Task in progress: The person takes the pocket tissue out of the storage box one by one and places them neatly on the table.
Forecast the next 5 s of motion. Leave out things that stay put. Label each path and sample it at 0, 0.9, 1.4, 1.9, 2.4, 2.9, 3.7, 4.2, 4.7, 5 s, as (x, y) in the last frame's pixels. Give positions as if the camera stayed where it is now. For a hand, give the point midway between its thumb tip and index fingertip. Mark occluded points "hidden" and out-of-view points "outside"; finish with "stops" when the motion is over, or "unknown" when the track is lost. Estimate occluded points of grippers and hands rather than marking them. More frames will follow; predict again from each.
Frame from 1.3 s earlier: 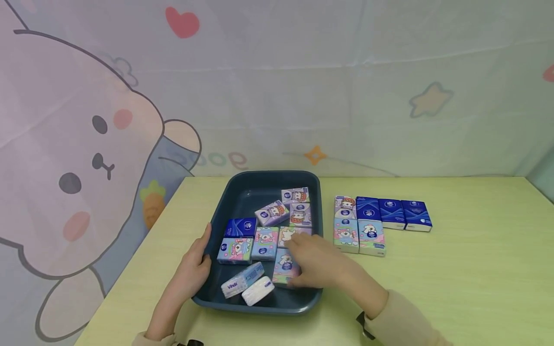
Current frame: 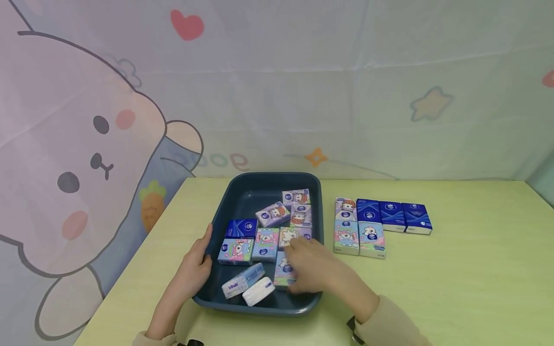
pastel blue tissue pack with white cartoon animal: (285, 269) (285, 257) (291, 248) (302, 242) (318, 240) (334, 236) (365, 231) (380, 228) (398, 229) (402, 234)
right hand: (287, 266) (284, 251) (288, 244) (298, 239) (312, 234) (327, 230) (355, 227) (371, 226) (386, 227) (389, 229)

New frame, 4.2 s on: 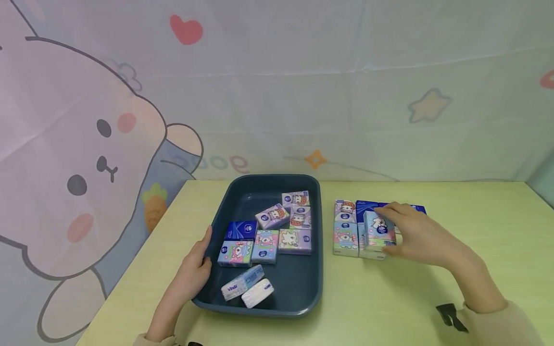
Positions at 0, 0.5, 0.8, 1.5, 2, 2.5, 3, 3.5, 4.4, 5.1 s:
pastel blue tissue pack with white cartoon animal: (379, 230) (397, 230) (402, 235) (399, 239) (398, 240) stops
right hand: (370, 228) (385, 228) (389, 231) (387, 236) (387, 236) (385, 238) (385, 237) (384, 237) (382, 236) (373, 226)

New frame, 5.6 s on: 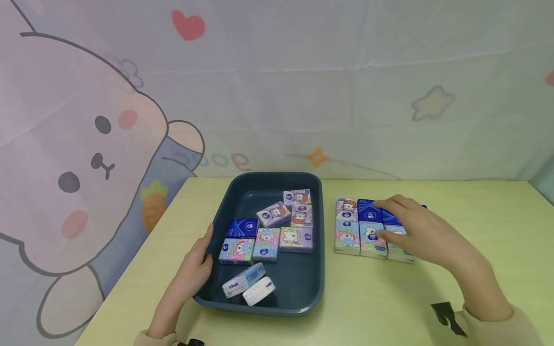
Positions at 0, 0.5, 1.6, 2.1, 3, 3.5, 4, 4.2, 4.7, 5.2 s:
pastel blue and pink Vinda tissue pack: (244, 280) (244, 280) (244, 280) (244, 280) (242, 280) (242, 280) (243, 278) (244, 275) (261, 265) (278, 264)
right hand: (367, 217) (335, 219) (272, 253) (259, 256) (248, 272) (247, 273) (246, 271) (246, 263) (261, 250) (276, 249)

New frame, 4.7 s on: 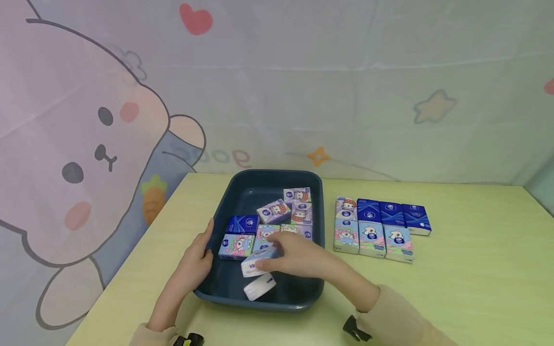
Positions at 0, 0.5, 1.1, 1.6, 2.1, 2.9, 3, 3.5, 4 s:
pastel blue and pink Vinda tissue pack: (261, 261) (277, 261) (297, 248) (320, 238) (352, 233) (413, 229) (420, 229) (426, 235) (433, 239)
right hand: (261, 247) (277, 246) (294, 238) (317, 231) (347, 226) (405, 225) (411, 225) (418, 228) (423, 233)

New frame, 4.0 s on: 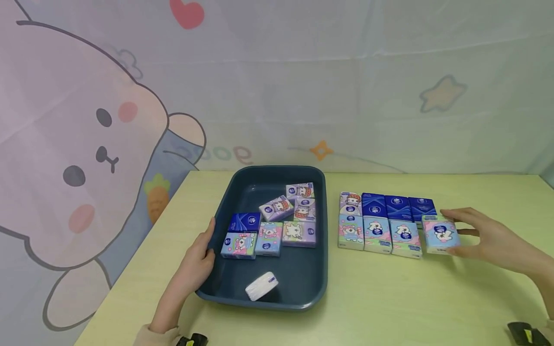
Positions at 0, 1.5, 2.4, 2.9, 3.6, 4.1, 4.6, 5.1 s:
right hand: (431, 228) (422, 235) (421, 235) (420, 235) (421, 232) (414, 228) (395, 226) (364, 229)

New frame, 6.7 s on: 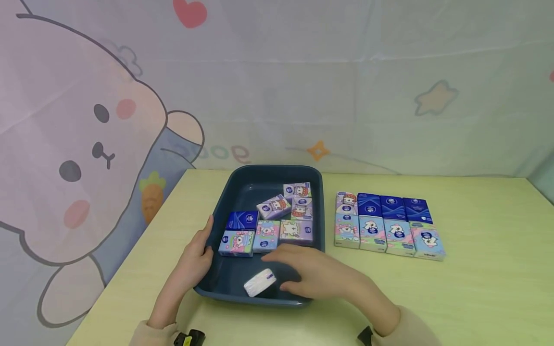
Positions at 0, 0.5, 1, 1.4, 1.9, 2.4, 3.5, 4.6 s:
pastel tissue pack with yellow cartoon and white end: (260, 283) (260, 283) (260, 283) (261, 282) (261, 275) (270, 261) (320, 241) (346, 256)
right hand: (270, 268) (264, 270) (265, 272) (265, 272) (266, 267) (275, 252) (323, 227) (344, 241)

